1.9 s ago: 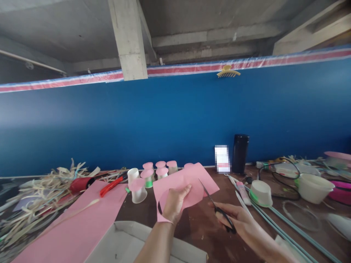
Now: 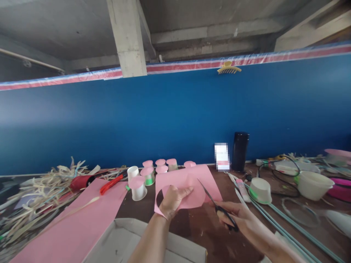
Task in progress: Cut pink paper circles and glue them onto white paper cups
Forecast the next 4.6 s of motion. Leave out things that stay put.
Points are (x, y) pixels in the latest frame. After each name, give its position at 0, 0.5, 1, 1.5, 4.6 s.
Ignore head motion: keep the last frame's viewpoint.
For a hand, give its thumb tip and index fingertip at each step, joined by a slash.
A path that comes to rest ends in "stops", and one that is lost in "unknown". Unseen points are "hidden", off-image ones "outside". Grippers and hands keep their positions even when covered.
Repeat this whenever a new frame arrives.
black-handled scissors: (217, 207) (217, 208) (217, 211) (217, 212) (219, 218)
right hand: (217, 211)/(214, 217) (217, 212)/(217, 223) (218, 215)/(219, 226) (217, 217)/(219, 227) (219, 220)/(227, 237)

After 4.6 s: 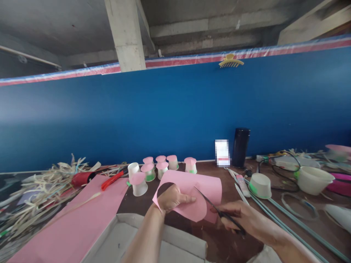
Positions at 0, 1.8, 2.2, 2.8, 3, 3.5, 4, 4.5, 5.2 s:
pink paper sheet: hidden (196, 191) (196, 191) (197, 190) (200, 180) (209, 175) (208, 177) (208, 176) (211, 177)
black-handled scissors: (219, 212) (220, 216) (220, 216) (221, 212) (224, 202) (219, 197) (218, 199) (219, 199) (217, 202)
right hand: (220, 214)/(228, 230) (219, 218)/(224, 235) (220, 220)/(225, 238) (222, 213)/(227, 229) (222, 204)/(227, 215) (216, 200)/(216, 206) (214, 201)/(210, 203) (217, 201)/(216, 209) (215, 206)/(213, 213)

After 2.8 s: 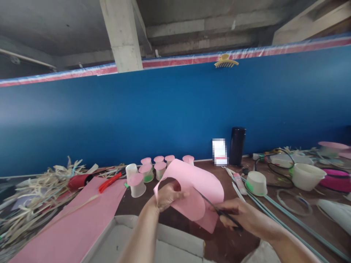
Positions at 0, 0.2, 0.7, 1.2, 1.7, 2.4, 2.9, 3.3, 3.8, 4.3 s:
pink paper sheet: (194, 189) (198, 180) (206, 174) (205, 176) (206, 176) (208, 176) (208, 178) (210, 176) (214, 173) (219, 171)
black-handled scissors: (218, 210) (220, 201) (216, 196) (215, 197) (216, 198) (214, 201) stops
left hand: (189, 191)/(191, 185) (171, 170)/(177, 173) (193, 179)/(194, 178) (197, 181)/(196, 178) (196, 181)/(196, 178) (191, 179)/(191, 176) (193, 179)/(191, 178) (193, 180)/(192, 179) (196, 181)/(195, 180) (196, 182)/(196, 180)
right hand: (218, 212)/(224, 227) (218, 202)/(223, 214) (213, 199)/(213, 204) (211, 200)/(208, 202) (213, 200)/(213, 208) (212, 205)/(210, 211) (211, 207)/(203, 196) (211, 205)/(205, 202) (211, 205)/(206, 204) (212, 201)/(203, 196)

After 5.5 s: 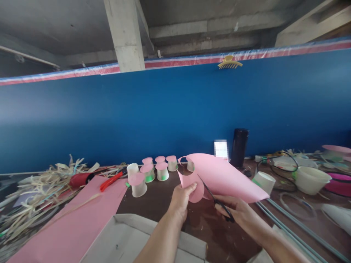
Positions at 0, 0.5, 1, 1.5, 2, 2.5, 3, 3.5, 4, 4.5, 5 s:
pink paper sheet: (223, 178) (220, 180) (224, 184) (219, 183) (220, 183) (224, 181) (222, 182) (222, 185) (223, 185) (220, 178) (224, 188)

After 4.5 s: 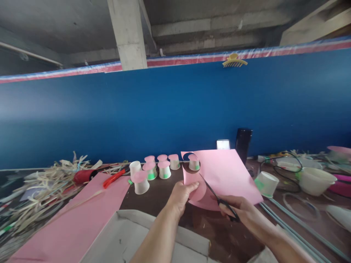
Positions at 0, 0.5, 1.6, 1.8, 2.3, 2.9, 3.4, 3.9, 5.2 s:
pink paper sheet: (223, 177) (227, 186) (229, 185) (230, 184) (229, 186) (227, 187) (228, 187) (227, 188) (232, 185)

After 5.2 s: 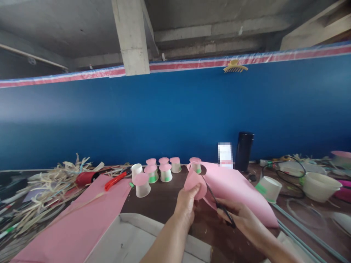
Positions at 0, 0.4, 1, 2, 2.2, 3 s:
pink paper sheet: (234, 190) (238, 191) (239, 192) (242, 191) (243, 192) (249, 193)
right hand: (217, 209)/(210, 205) (218, 207)/(211, 206) (218, 207)/(214, 208) (219, 209)/(218, 215) (219, 208)/(217, 214) (220, 209)/(216, 212)

